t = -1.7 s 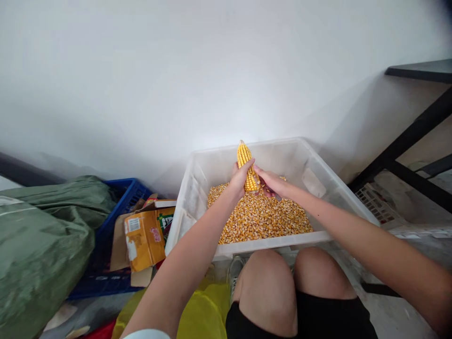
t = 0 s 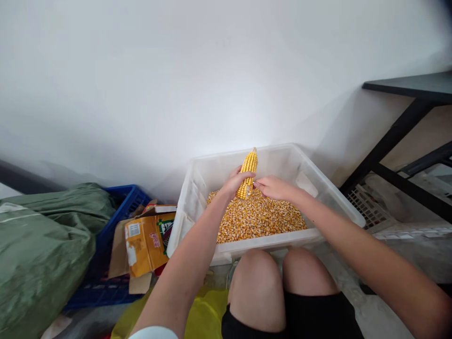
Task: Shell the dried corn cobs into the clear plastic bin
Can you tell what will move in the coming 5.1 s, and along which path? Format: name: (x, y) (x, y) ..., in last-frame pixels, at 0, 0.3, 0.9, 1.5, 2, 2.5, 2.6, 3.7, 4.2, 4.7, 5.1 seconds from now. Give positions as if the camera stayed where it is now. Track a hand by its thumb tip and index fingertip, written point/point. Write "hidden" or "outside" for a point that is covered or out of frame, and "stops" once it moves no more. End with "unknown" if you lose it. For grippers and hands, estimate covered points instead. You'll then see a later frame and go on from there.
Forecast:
small red-handled metal tool: (256, 186) (260, 182) (262, 186) (260, 186) (258, 185) (258, 178) (263, 173) (275, 208) (273, 208) (264, 186) (270, 211)
left hand: (256, 175)/(253, 171) (255, 177)/(251, 171) (257, 183)/(253, 165) (258, 185)/(254, 165) (255, 184)/(255, 172) (252, 175)/(247, 167) (252, 175)/(244, 163) (271, 174)/(261, 176) (272, 179)/(267, 186) (263, 169)/(260, 175) (266, 176)/(259, 179)
right hand: (254, 184)/(261, 194) (259, 186)/(260, 187) (262, 191)/(261, 193) (263, 189)/(261, 192) (260, 188)/(259, 192) (258, 179)/(259, 186) (262, 176)/(263, 183) (256, 182)/(258, 193) (255, 185)/(256, 194) (250, 186)/(253, 191) (249, 192)/(253, 197)

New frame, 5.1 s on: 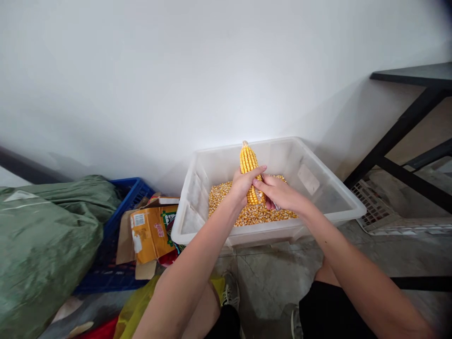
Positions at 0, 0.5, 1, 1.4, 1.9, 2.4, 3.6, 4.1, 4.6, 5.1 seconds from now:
yellow dried corn cob: (251, 174) (251, 171) (254, 172) (252, 173) (252, 175) (247, 178) (251, 178) (252, 179) (245, 172) (243, 171)
small red-handled metal tool: (270, 201) (273, 175) (272, 186) (264, 187) (262, 186) (266, 183) (269, 181) (278, 171) (269, 181) (269, 178)
left hand: (268, 166)/(260, 170) (261, 158)/(256, 162) (268, 165)/(260, 166) (272, 172)/(255, 166) (271, 174)/(257, 170) (263, 169)/(252, 170) (269, 179)/(258, 172) (271, 186)/(254, 163) (254, 169)/(241, 156) (248, 166)/(236, 157)
right hand: (251, 182)/(254, 188) (273, 177)/(269, 186) (270, 187)/(274, 200) (273, 194)/(269, 196) (268, 192)/(267, 195) (270, 184)/(270, 192) (271, 182)/(274, 193) (275, 172)/(272, 179) (259, 185)/(259, 185) (261, 186)/(261, 187)

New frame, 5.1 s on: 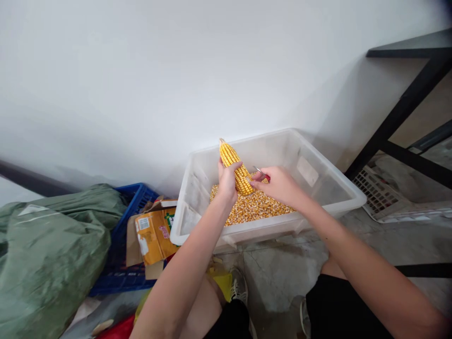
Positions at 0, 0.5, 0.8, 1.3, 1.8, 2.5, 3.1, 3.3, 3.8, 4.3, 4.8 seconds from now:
yellow dried corn cob: (237, 169) (242, 170) (247, 171) (254, 174) (253, 175) (253, 179) (249, 181) (248, 179) (249, 177) (245, 174) (244, 175)
small red-handled metal tool: (263, 174) (260, 171) (260, 177) (263, 185) (262, 187) (262, 185) (261, 183) (264, 174) (261, 175) stops
left hand: (241, 163)/(229, 155) (248, 156)/(244, 156) (254, 159)/(249, 156) (267, 169)/(259, 158) (266, 169)/(258, 160) (267, 176)/(259, 166) (265, 170)/(260, 171) (256, 163)/(254, 165) (255, 159)/(256, 162) (250, 157)/(248, 160) (250, 158)/(246, 159)
right hand: (255, 183)/(256, 183) (260, 173)/(264, 185) (261, 178)/(266, 191) (271, 190)/(269, 195) (269, 189)/(267, 193) (263, 187)/(266, 196) (260, 183)/(265, 193) (256, 178)/(264, 187) (253, 178)/(261, 184) (258, 182)/(254, 178) (255, 181)/(255, 182)

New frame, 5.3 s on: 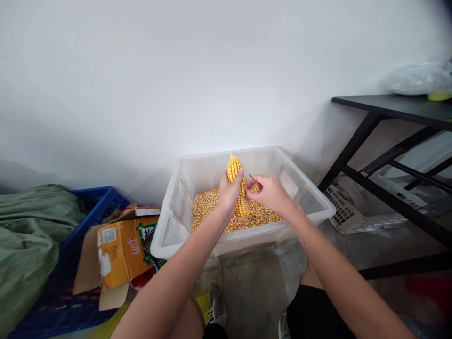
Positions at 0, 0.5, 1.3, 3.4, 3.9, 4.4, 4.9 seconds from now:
small red-handled metal tool: (256, 183) (259, 181) (257, 179) (268, 178) (257, 186) (256, 192) (254, 190)
left hand: (243, 169)/(240, 171) (242, 168)/(239, 168) (245, 167)/(241, 165) (244, 167)/(243, 172) (249, 171)/(249, 178) (256, 178)/(248, 184) (253, 176)/(245, 182)
right hand: (249, 190)/(249, 190) (247, 186)/(246, 185) (252, 180)/(250, 183) (263, 177)/(269, 187) (255, 189)/(263, 199) (262, 198)/(265, 203) (253, 192)/(257, 201)

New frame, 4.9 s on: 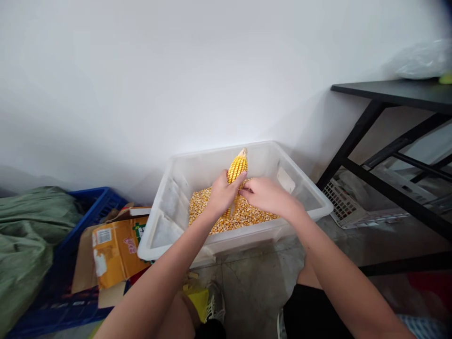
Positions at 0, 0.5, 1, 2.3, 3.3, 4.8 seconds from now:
yellow dried corn cob: (235, 183) (226, 183) (229, 188) (227, 184) (226, 185) (223, 180)
small red-handled metal tool: (245, 189) (245, 186) (250, 185) (248, 186) (253, 177) (238, 182)
left hand: (244, 174)/(237, 181) (240, 179)/(229, 175) (246, 183)/(240, 184) (240, 185)/(229, 174) (240, 181)/(229, 172) (225, 162)/(229, 170)
right hand: (244, 191)/(249, 200) (241, 184)/(249, 196) (244, 186)/(260, 198) (243, 189)/(253, 197) (248, 181)/(251, 185) (231, 189)/(233, 189)

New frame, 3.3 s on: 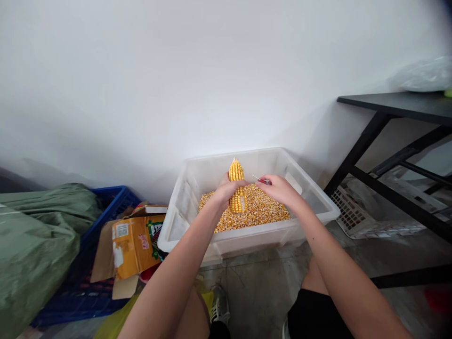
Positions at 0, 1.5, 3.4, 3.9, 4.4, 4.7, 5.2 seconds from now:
small red-handled metal tool: (261, 180) (248, 184) (249, 185) (252, 187) stops
left hand: (250, 183)/(239, 175) (237, 165)/(240, 173) (245, 167)/(242, 170) (243, 166)/(246, 174) unknown
right hand: (257, 183)/(259, 187) (242, 190)/(243, 191) (258, 188)/(256, 195) (255, 188)/(253, 196) (256, 192)/(255, 198) (255, 190)/(260, 201) (257, 192)/(258, 201)

